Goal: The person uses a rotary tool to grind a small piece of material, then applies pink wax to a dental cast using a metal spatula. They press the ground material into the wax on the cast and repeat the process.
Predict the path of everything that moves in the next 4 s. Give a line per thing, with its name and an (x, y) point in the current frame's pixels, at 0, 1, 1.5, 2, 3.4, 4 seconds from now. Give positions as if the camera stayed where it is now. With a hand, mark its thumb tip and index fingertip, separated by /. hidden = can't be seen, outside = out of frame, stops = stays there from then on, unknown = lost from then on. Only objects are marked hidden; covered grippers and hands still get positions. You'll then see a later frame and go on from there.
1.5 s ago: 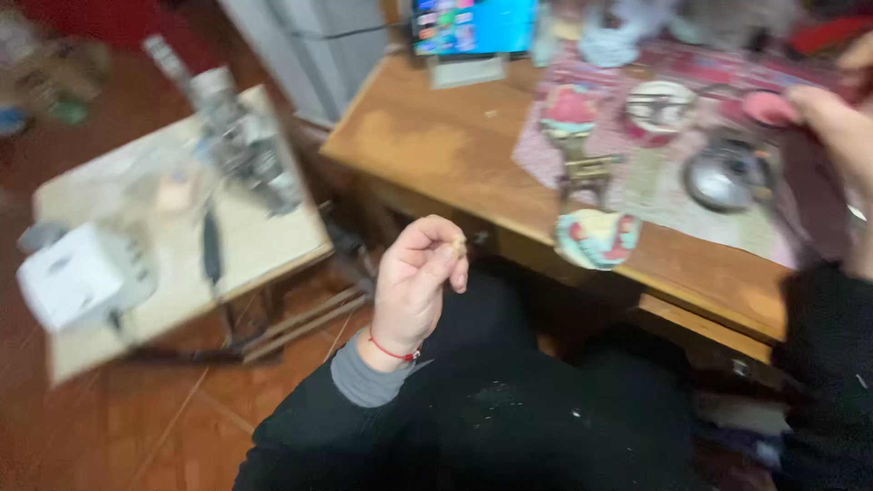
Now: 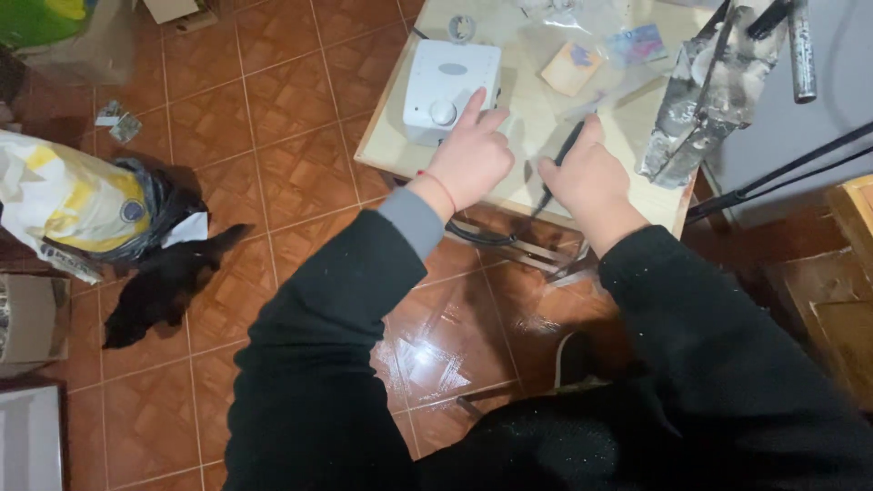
small ivory artificial tooth: hidden (605, 257) (638, 360) (641, 365) (625, 346) (624, 346)
black corded rotary handpiece: (566, 149) (743, 361) (774, 458) (743, 444) (690, 384) (693, 389)
left hand: (506, 147)/(502, 154) (604, 269)/(599, 260) (644, 369)/(643, 349) (648, 376)/(645, 353) (627, 347)/(629, 345) (623, 349)/(623, 342)
right hand: (547, 158)/(595, 119) (664, 323)/(660, 289) (640, 383)/(656, 371) (629, 371)/(652, 380) (618, 344)/(644, 349) (619, 344)/(645, 351)

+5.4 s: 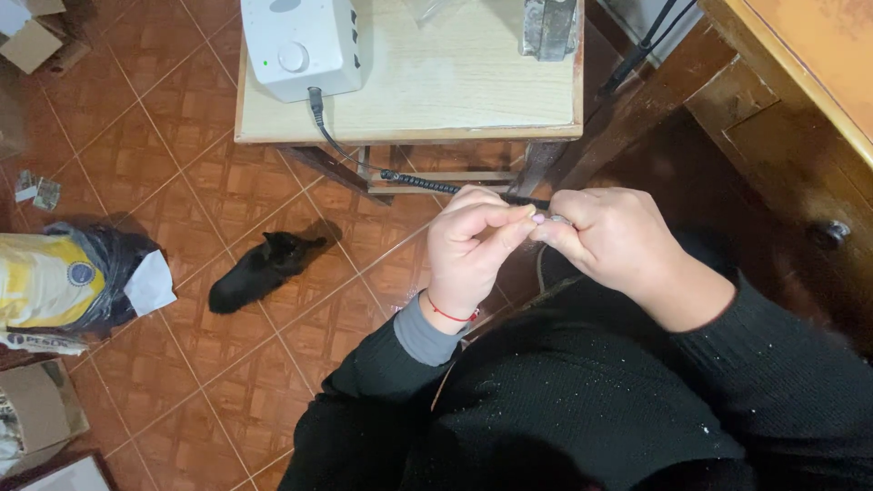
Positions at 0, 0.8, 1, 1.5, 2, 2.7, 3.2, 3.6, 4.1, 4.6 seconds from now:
black corded rotary handpiece: (562, 221) (559, 221) (559, 223) (562, 219) (558, 220) (574, 209) (580, 207) (581, 205) (620, 179) (624, 169)
left hand: (533, 221)/(530, 211) (531, 226)/(530, 217) (531, 223)/(529, 217) (533, 222)/(531, 215) (532, 223)/(530, 216) (526, 213)/(522, 206) (535, 219)/(539, 205) (538, 220)/(538, 215) (475, 142)/(471, 150) (374, 76)/(376, 77)
right hand: (535, 222)/(565, 229) (533, 225)/(565, 229) (532, 223)/(562, 227) (531, 224)/(566, 231) (531, 222)/(562, 232) (543, 214)/(557, 215) (545, 223)/(544, 227) (551, 226)/(548, 229) (579, 193)/(605, 200) (584, 176)/(585, 158)

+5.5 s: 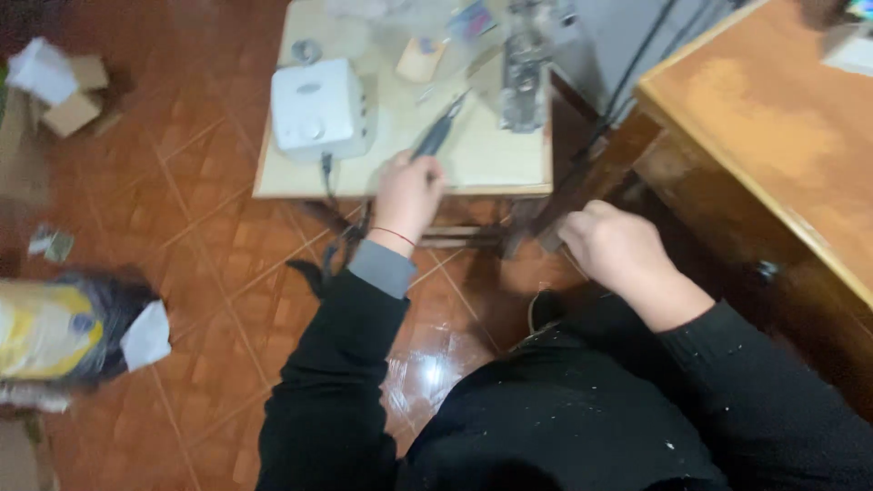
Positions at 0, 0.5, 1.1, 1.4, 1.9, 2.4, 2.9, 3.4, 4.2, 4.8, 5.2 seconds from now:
black corded rotary handpiece: (434, 139) (410, 113) (382, 133) stops
left hand: (440, 182)/(437, 180) (407, 153)/(403, 150) (858, 188)/(868, 176) outside outside outside outside outside outside outside outside
right hand: (562, 233)/(571, 232) (773, 382)/(769, 352) outside outside outside outside outside outside outside outside outside

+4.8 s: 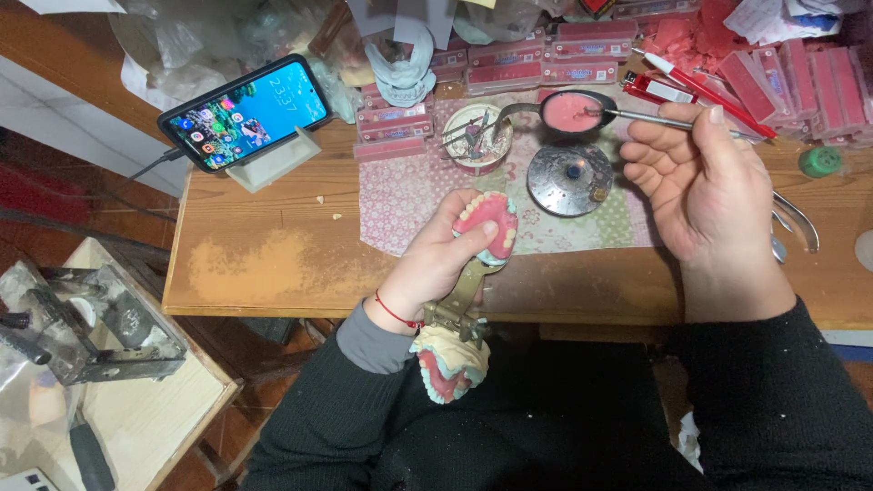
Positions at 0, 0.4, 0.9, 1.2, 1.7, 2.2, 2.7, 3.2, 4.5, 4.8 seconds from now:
slim metal wax spatula: (678, 124) (681, 119) (702, 153) (658, 173) (663, 176) (592, 251) (583, 258) (595, 254) (593, 259) (659, 232)
left hand: (488, 230)/(490, 196) (486, 230)/(487, 199) (483, 229)/(485, 197) (486, 237)/(488, 202) (484, 243)/(491, 208) (481, 247)/(489, 211) stops
right hand: (718, 106)/(669, 108) (717, 107)/(680, 104) (727, 140)/(698, 138) (691, 168)/(662, 162) (691, 174)/(664, 166) (615, 258)/(591, 250) (604, 270)/(584, 260) (624, 255)/(602, 250) (617, 267)/(595, 259) (664, 232)/(645, 230)

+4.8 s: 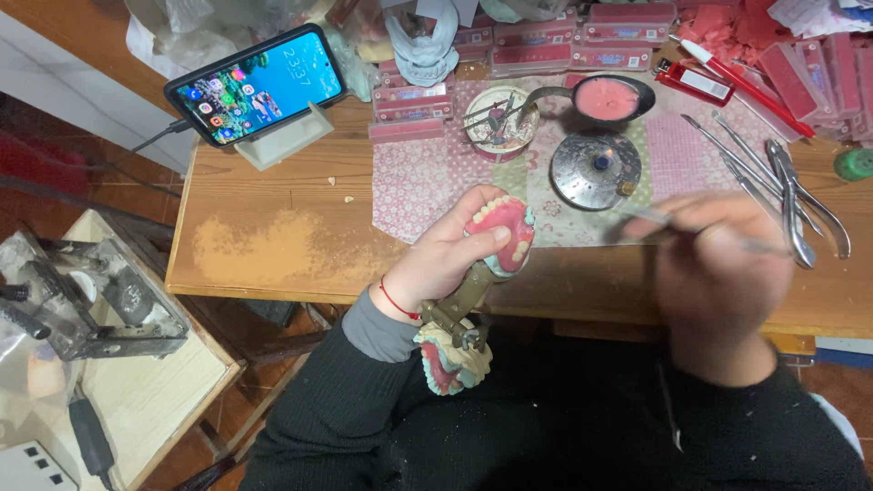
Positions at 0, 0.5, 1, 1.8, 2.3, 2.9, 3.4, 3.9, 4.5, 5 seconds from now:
small ivory artificial tooth: (331, 180) (331, 180) (331, 180) (331, 180) (331, 180) (331, 180) (331, 180) (405, 198) (523, 228) (449, 212)
dental casts on brass hinged articulator: (464, 301) (466, 300) (394, 316) (238, 360) (243, 358) (236, 348) (231, 331) (301, 307) (404, 245) (414, 246)
slim metal wax spatula: (703, 230) (762, 139) (687, 200) (689, 209) stops
left hand: (500, 235)/(511, 202) (505, 231)/(513, 195) (386, 225)/(389, 179) (144, 282)/(160, 266) (175, 286)/(188, 262) (133, 272)/(157, 269) (115, 266)/(120, 244) (197, 228)/(194, 201) (305, 187)/(296, 153) (359, 207)/(322, 174)
right hand: (708, 231)/(687, 228) (777, 142)/(750, 128) (699, 209)/(692, 197) (385, 330)/(388, 240) (510, 318)/(560, 238) (675, 305)/(683, 279) (354, 215)/(353, 211) (424, 205)/(416, 199) (531, 248)/(530, 228) (439, 242)/(445, 199)

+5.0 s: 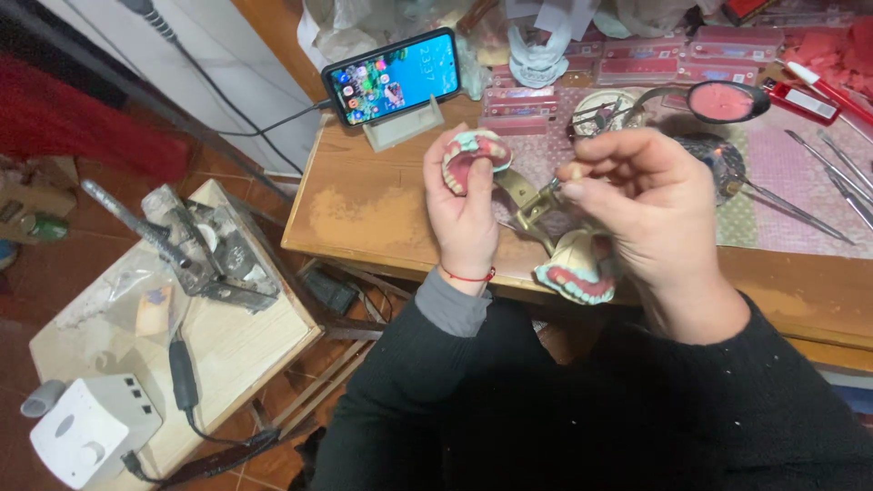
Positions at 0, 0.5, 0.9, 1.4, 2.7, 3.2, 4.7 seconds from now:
small ivory artificial tooth: (574, 173) (545, 168) (522, 162) (493, 174) (487, 176) (487, 173) (478, 172)
dental casts on brass hinged articulator: (532, 205) (526, 194) (520, 195) (502, 197) (499, 201) (496, 202) (492, 203)
left hand: (488, 164)/(461, 130) (480, 164)/(451, 137) (491, 174)/(460, 146) (497, 185)/(468, 156) (493, 189)/(466, 158) (493, 185)/(464, 157) (486, 185)/(459, 156)
right hand: (573, 192)/(585, 152) (557, 177)/(556, 157) (533, 168)/(536, 152) (502, 181)/(501, 166) (498, 183)/(497, 163) (495, 178)/(502, 169) (488, 178)/(492, 163)

